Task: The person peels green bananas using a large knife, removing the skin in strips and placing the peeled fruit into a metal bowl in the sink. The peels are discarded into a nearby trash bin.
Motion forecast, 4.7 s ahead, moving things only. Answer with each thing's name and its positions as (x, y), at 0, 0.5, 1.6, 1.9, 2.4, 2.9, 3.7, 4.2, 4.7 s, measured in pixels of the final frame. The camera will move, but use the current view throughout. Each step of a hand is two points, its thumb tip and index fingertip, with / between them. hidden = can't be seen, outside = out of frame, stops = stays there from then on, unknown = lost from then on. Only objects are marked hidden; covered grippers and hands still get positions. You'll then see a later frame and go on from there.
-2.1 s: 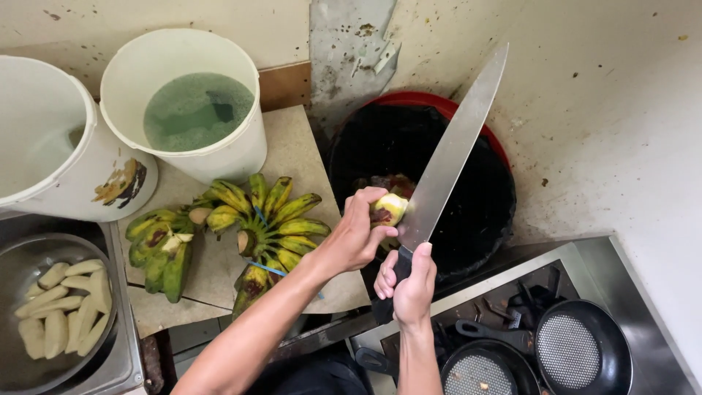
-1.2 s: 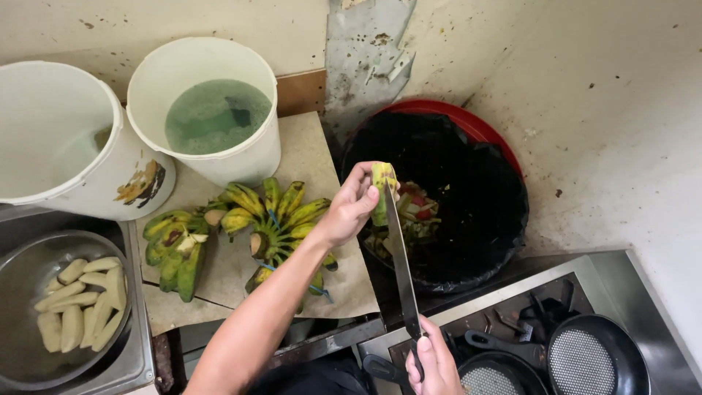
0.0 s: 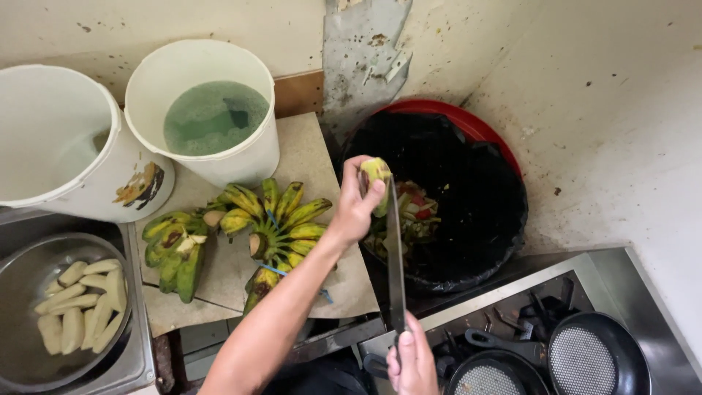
large knife with black handle: (396, 267) (396, 276) (395, 275) (392, 274) (381, 270) (379, 275) (437, 190) (499, 195) (502, 194)
short green banana: (376, 184) (379, 186) (371, 177) (372, 179) (365, 176) (355, 174) (399, 236) (434, 237) (428, 232)
left hand: (381, 182)/(374, 166) (374, 178)/(384, 171) (365, 168)/(373, 155) (369, 172)/(372, 158) (365, 173)/(354, 162) (360, 177)/(348, 156) (398, 249)/(394, 233) (440, 242)/(436, 225) (430, 238)/(430, 211)
right hand: (406, 333)/(399, 307) (415, 343)/(403, 321) (415, 342)/(406, 317) (410, 342)/(401, 318) (383, 330)/(378, 308) (374, 346)/(377, 349) (406, 258)/(411, 258) (449, 242)/(445, 246) (441, 232)/(448, 241)

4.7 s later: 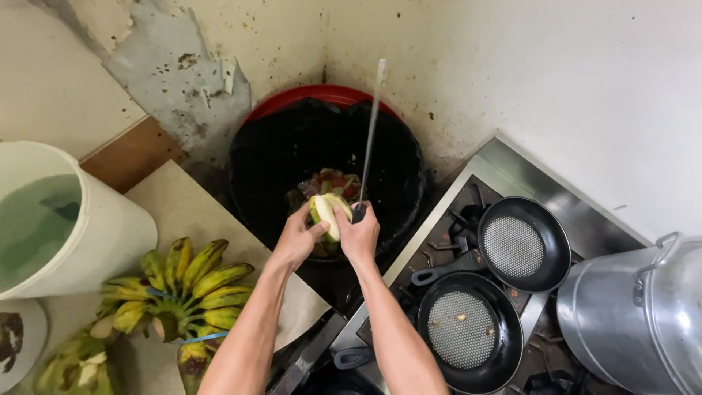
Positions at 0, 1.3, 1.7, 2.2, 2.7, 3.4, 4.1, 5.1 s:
large knife with black handle: (370, 148) (357, 158) (378, 153) (367, 140) (349, 137) (370, 142) (364, 134) (413, 113)
short green banana: (328, 215) (322, 201) (318, 202) (315, 210) (314, 218) (313, 220) (322, 208) (257, 258)
left hand: (330, 221)/(321, 196) (321, 209)/(301, 183) (317, 204)/(305, 183) (313, 197)/(302, 193) (319, 215)/(312, 207) (305, 205)/(293, 206) (311, 209)/(314, 200) (233, 251)/(240, 233)
right hand: (338, 209)/(350, 214) (336, 219)/(342, 220) (332, 222)/(341, 223) (313, 225)/(328, 214) (318, 221)/(337, 211) (307, 215)/(334, 208) (320, 208)/(340, 203) (374, 165)/(391, 170)

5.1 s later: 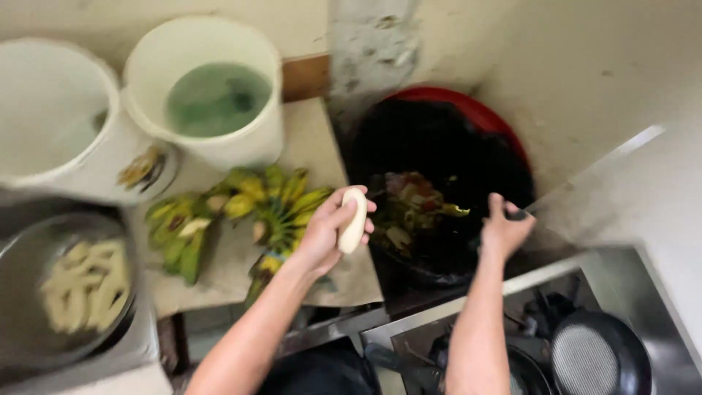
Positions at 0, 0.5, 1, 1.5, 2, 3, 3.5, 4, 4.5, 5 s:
large knife with black handle: (576, 176) (493, 195) (416, 214) (239, 290) (209, 290) (194, 289) (189, 289) (191, 281) (192, 274) (183, 282)
short green banana: (352, 219) (94, 296) (119, 273) stops
short yellow-green banana: hidden hidden hidden (165, 238) (152, 244) (164, 238) (163, 237) (165, 237) (162, 235) (85, 240)
small bunch of green bananas: (182, 232) (182, 232) (182, 232) (158, 223) (150, 226) (155, 221) (153, 221) (154, 221) (158, 219) (157, 234)
left hand: (356, 205)/(365, 193) (83, 305)/(68, 293) (225, 258)/(180, 243) (173, 251)/(155, 234) (149, 253)/(141, 235) (173, 244)/(153, 229) (173, 244)/(153, 229) (176, 244)/(158, 228) (166, 244)/(153, 227) (60, 252)/(80, 234)
right hand: (500, 201)/(513, 215) (452, 229)/(454, 235) (389, 273)/(393, 290) (265, 344)/(271, 333) (233, 334)/(239, 327) (217, 324)/(222, 332) (208, 330)/(216, 325) (209, 317)/(218, 310) (214, 313)/(219, 312) (208, 320)/(211, 320)

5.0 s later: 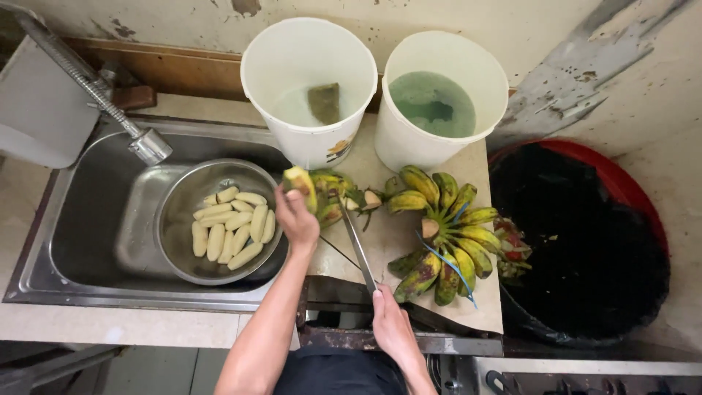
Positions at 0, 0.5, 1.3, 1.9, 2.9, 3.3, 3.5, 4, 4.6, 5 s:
large knife with black handle: (359, 250) (463, 247) (660, 235) (654, 227) (673, 231) (645, 239) (612, 240) (619, 241) (634, 235) (609, 240)
short yellow-green banana: (301, 189) (410, 217) (599, 243) (603, 246) (585, 251) (566, 232) (566, 228) (582, 235) (581, 254) (569, 237)
left hand: (289, 193)/(293, 182) (405, 218)/(414, 208) (611, 238)/(577, 225) (618, 238)/(584, 233) (593, 230)/(598, 242) (573, 211)/(576, 227) (570, 207)/(581, 221) (589, 219)/(589, 227) (594, 238)/(587, 235) (577, 220)/(575, 225)
right hand: (378, 292)/(370, 293) (463, 302)/(464, 272) (635, 295)/(638, 271) (634, 278)/(634, 263) (664, 255)/(660, 257) (651, 287)/(618, 267) (621, 289)/(595, 264) (624, 288)/(588, 266) (634, 280)/(602, 262) (617, 288)/(588, 264)

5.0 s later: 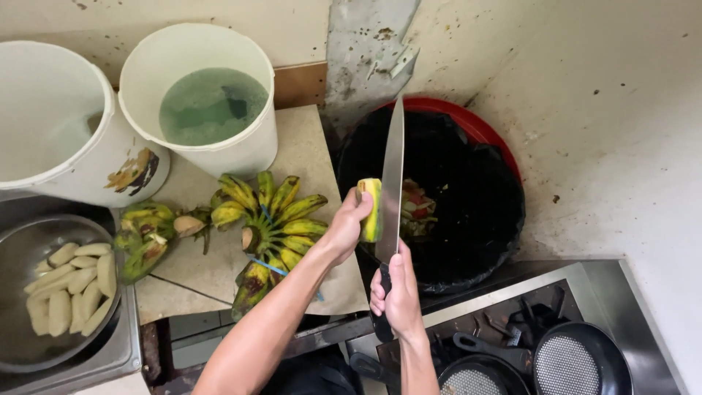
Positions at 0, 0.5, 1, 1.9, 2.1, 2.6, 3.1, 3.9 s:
large knife with black handle: (391, 206) (401, 191) (402, 182) (411, 175) (402, 204) (378, 264) (373, 263) (363, 258)
short yellow-green banana: (371, 210) (374, 221) (372, 217) (376, 203) (355, 193) (349, 172) (338, 170) (337, 163)
left hand: (369, 192)/(378, 194) (375, 205)/(380, 201) (378, 214)/(379, 204) (379, 211)/(373, 184) (350, 181)/(360, 172) (343, 160)/(360, 148) (331, 159)/(349, 146) (331, 159)/(332, 141)
right hand: (396, 255)/(386, 233) (404, 239)/(390, 217) (407, 234)/(386, 226) (409, 228)/(373, 267) (408, 265)/(395, 243) (399, 320)/(383, 297) (393, 325)/(380, 301) (370, 317)/(367, 293)

